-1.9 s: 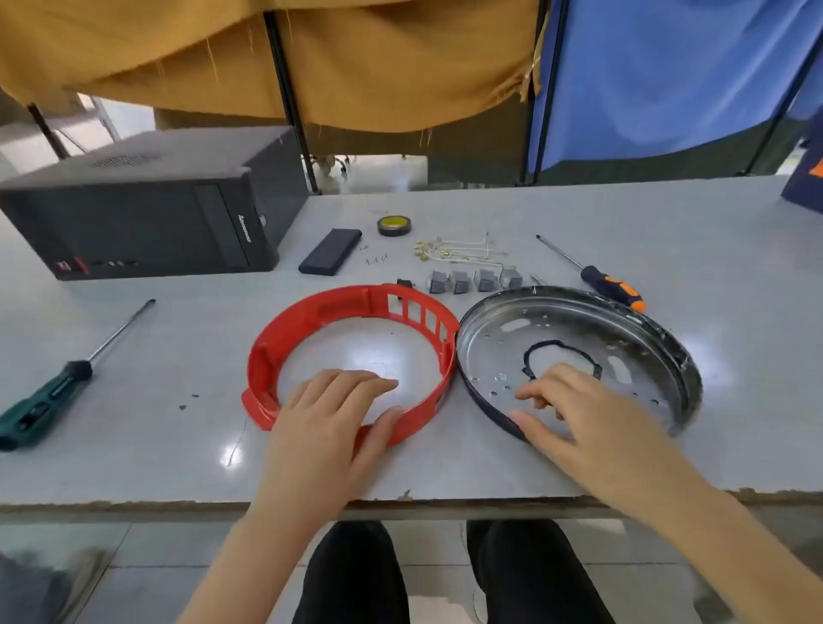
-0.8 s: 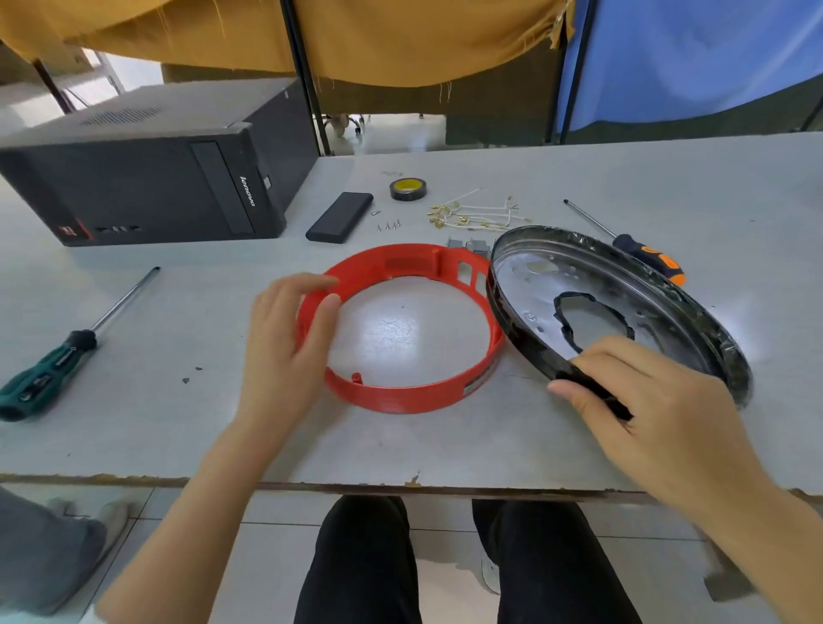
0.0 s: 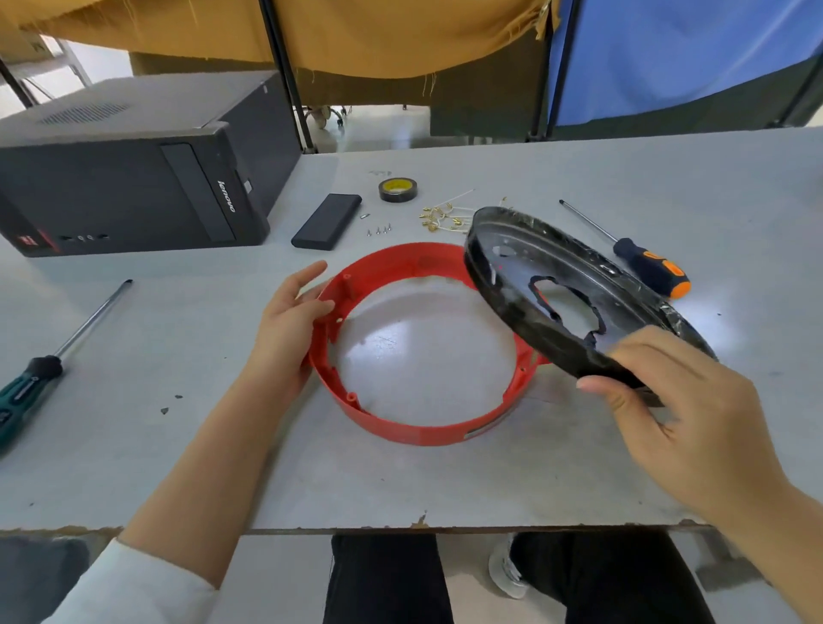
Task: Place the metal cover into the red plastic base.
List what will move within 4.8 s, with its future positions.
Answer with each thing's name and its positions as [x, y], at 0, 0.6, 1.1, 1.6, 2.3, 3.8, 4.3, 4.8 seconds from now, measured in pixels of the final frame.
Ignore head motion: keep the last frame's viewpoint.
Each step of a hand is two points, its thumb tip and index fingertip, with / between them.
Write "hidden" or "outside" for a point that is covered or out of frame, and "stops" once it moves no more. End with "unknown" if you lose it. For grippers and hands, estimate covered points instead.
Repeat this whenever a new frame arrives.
red plastic ring base: [427, 344] [413, 391] [437, 418] [440, 417] [444, 418] [473, 467] [456, 457] [450, 442]
round perforated metal cover: [581, 305] [479, 304] [479, 314] [481, 303] [488, 273] [495, 337] [496, 331] [475, 323]
left hand: [327, 308]/[329, 265] [352, 307]/[360, 279] [349, 276]/[378, 289] [374, 291]/[388, 270] [368, 274]/[378, 251] [391, 273]/[407, 282] [386, 289]/[406, 287] [374, 281]/[379, 287]
right hand: [585, 371]/[600, 372] [470, 388]/[494, 393] [465, 325]/[456, 322] [405, 362]/[466, 338] [436, 355]/[445, 308] [454, 388]/[448, 356] unknown

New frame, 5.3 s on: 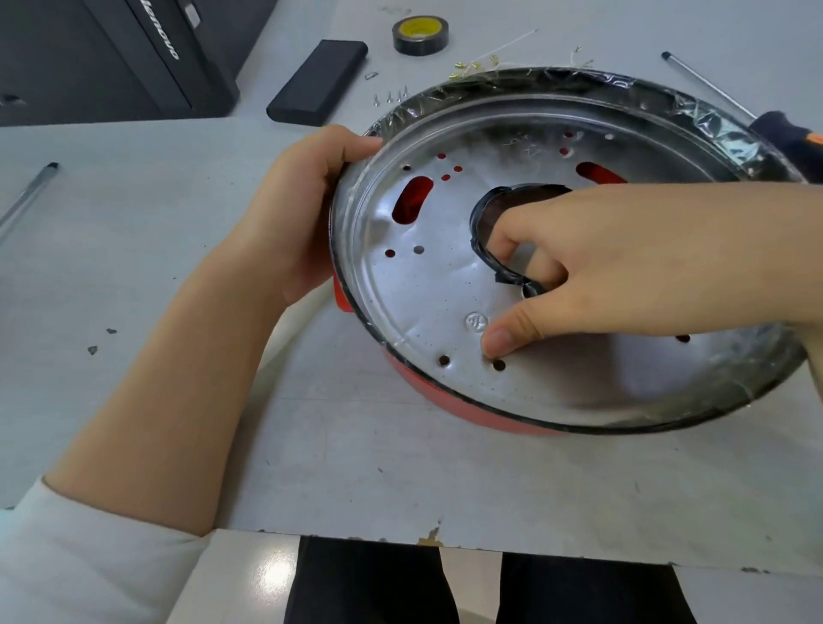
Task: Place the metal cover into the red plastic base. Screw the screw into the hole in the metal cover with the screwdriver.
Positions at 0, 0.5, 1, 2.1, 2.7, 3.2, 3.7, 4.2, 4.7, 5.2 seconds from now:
red plastic ring base: [469, 412] [470, 416] [408, 202] [415, 207] [415, 204] [416, 209] [416, 209] [416, 209] [416, 209] [476, 414]
round perforated metal cover: [559, 250] [558, 254] [555, 258] [565, 268] [573, 262] [558, 262] [550, 284] [561, 271] [561, 271] [549, 267]
small silver screw: [377, 100] [377, 100] [377, 100] [377, 100] [377, 100] [377, 100] [379, 98] outside [439, 67] [473, 270]
left hand: [386, 165]/[400, 173] [386, 159]/[392, 172] [384, 163]/[395, 164] [387, 178]/[401, 190] [383, 175]/[381, 185] [354, 108]/[406, 125] [373, 95]/[370, 89] outside/[421, 17] [447, 29]/[456, 92] [357, 156]/[376, 135]
right hand: [480, 375]/[479, 298] [466, 377]/[478, 301] [473, 344]/[486, 299] [472, 345]/[493, 297] [510, 330]/[480, 232] [505, 239]/[497, 178] [508, 201]/[498, 191] [508, 133]/[498, 102] [430, 70]/[448, 40] [462, 262]/[470, 267]

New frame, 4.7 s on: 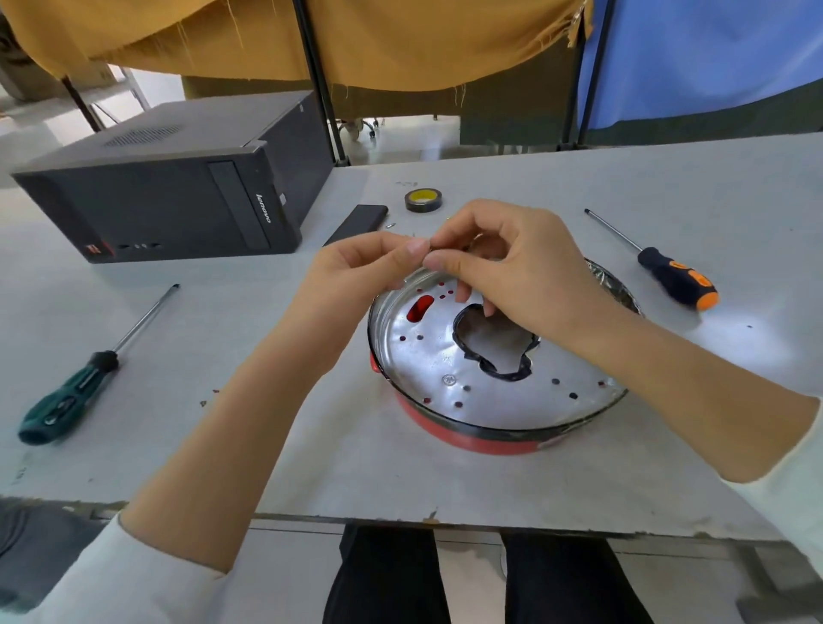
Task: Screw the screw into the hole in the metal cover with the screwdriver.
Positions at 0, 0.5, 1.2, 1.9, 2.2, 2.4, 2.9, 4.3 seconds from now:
red plastic ring base: [469, 441] [463, 446] [421, 308] [419, 308] [419, 308] [420, 308] [419, 308] [481, 446]
round perforated metal cover: [502, 344] [511, 347] [520, 358] [519, 353] [518, 352] [518, 351] [518, 349] [503, 345]
small silver screw: [426, 255] [451, 342] [449, 358] [423, 391] [421, 393] [421, 392] [420, 397] [431, 402]
left hand: [428, 242]/[434, 260] [385, 282]/[395, 268] [389, 314]/[417, 280] [390, 318]/[416, 283] [390, 319]/[419, 283] [392, 319]/[418, 283] [389, 318]/[417, 283] [390, 270]/[433, 277]
right hand: [422, 256]/[427, 250] [445, 338]/[450, 341] [443, 354]/[446, 359] [416, 386]/[419, 394] [402, 387]/[402, 394] [405, 384]/[407, 394] [408, 390]/[409, 401] [524, 242]/[510, 250]

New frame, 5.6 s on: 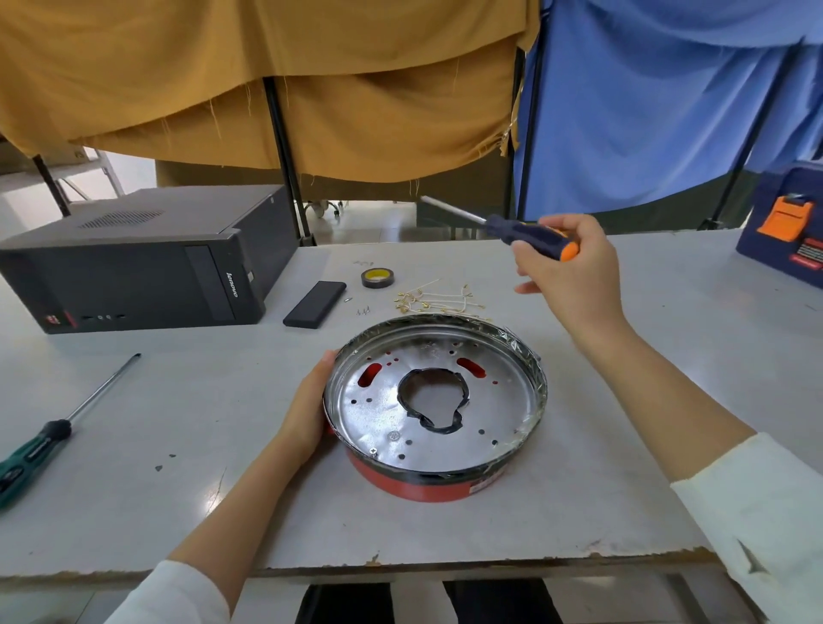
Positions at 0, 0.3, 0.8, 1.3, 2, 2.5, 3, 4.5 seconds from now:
orange and navy screwdriver: [502, 228] [451, 247] [416, 286] [408, 297] [413, 293] [413, 293] [404, 296] [491, 262]
small silver screw: [373, 452] [373, 452] [373, 452] [373, 452] [379, 452] [379, 452] [382, 452] [369, 374]
left hand: [333, 352]/[372, 362] [346, 354]/[372, 373] [349, 353]/[369, 363] [347, 350]/[370, 360] [347, 353]/[370, 359] [362, 392]/[373, 388] [373, 432]/[375, 443] [367, 380]/[367, 370]
right hand: [516, 244]/[541, 223] [484, 171]/[491, 177] [397, 192]/[417, 191] [385, 205]/[405, 205] [386, 201]/[407, 201] [390, 203]/[411, 203] [380, 204]/[401, 205] [538, 175]/[546, 183]

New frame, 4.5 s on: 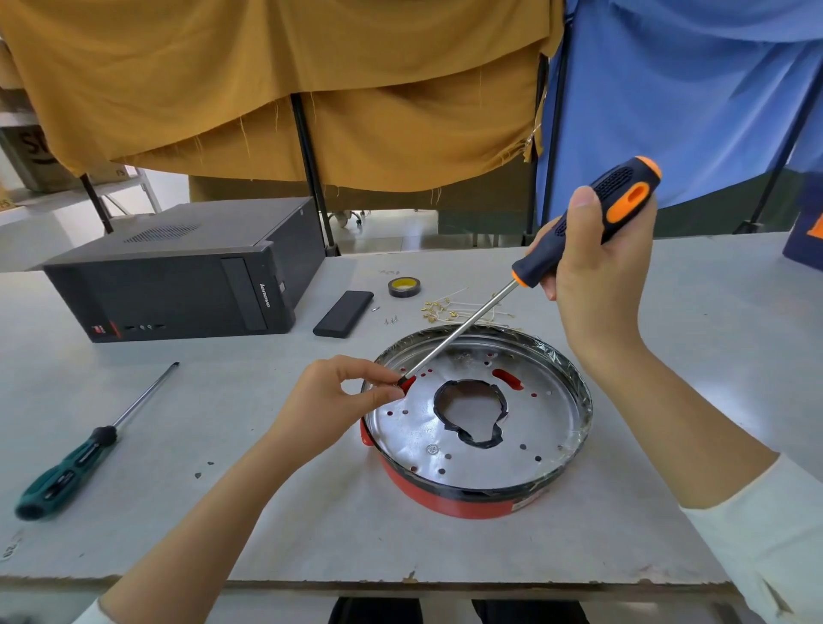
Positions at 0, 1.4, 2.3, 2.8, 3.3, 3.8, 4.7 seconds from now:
orange and navy screwdriver: [527, 272] [443, 296] [430, 310] [396, 321] [416, 318] stops
small silver screw: [399, 383] [414, 452] [414, 466] stops
left hand: [400, 391]/[401, 381] [420, 467]/[414, 447] [378, 386]/[382, 365] [377, 389]/[399, 367] stops
right hand: [582, 183]/[588, 191] [414, 216]/[444, 204] [391, 234]/[423, 217] [360, 255]/[369, 208] [375, 253]/[370, 199] [392, 255]/[387, 215] [385, 275]/[372, 226]

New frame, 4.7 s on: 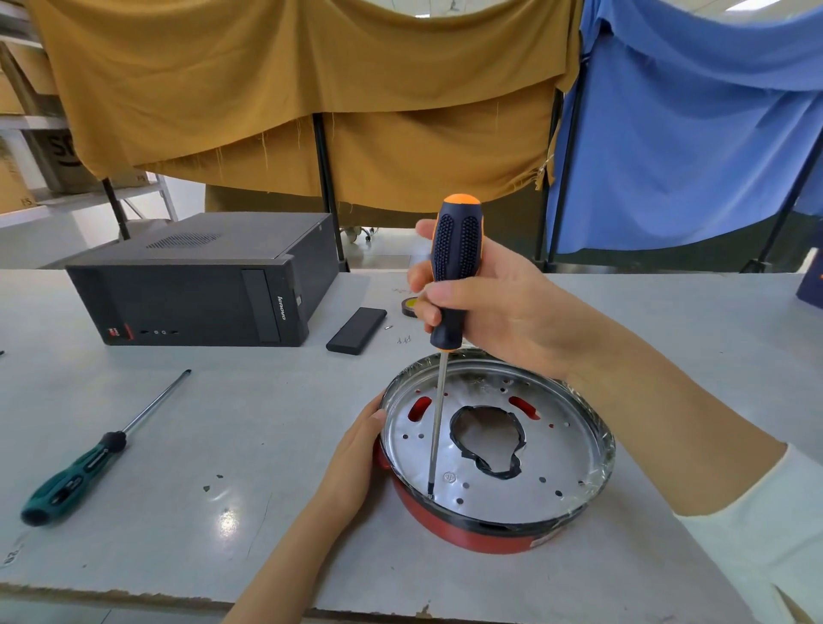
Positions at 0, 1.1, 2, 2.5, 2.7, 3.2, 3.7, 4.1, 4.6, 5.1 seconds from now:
red plastic ring base: [478, 542] [475, 541] [477, 544] [478, 544] [479, 545] [491, 497] stops
round perforated metal cover: [495, 440] [494, 441] [497, 441] [500, 442] [500, 443] [507, 412] stops
orange and navy screwdriver: [446, 341] [440, 342] [442, 340] [444, 342] [439, 343] [457, 319] [450, 310] [449, 312] [451, 309] [444, 312]
small silver screw: [431, 497] [432, 497] [436, 492] [436, 492] [436, 492] [455, 452] [454, 433] [451, 433] stops
left hand: [395, 408]/[415, 392] [357, 407]/[382, 425] [375, 386]/[394, 445] [393, 411]/[384, 443] [393, 413]/[382, 443] [411, 390]/[415, 417] [418, 383]/[417, 408] [416, 382]/[415, 408] [414, 381]/[410, 410] [413, 381]/[409, 411]
right hand: [422, 300]/[409, 250] [440, 300]/[406, 249] [436, 301]/[409, 252] [432, 297]/[410, 254] [427, 309]/[419, 262] [437, 279]/[434, 238] [426, 269]/[443, 241] [419, 265]/[409, 255] [412, 231]/[433, 239] [404, 239]/[426, 237]

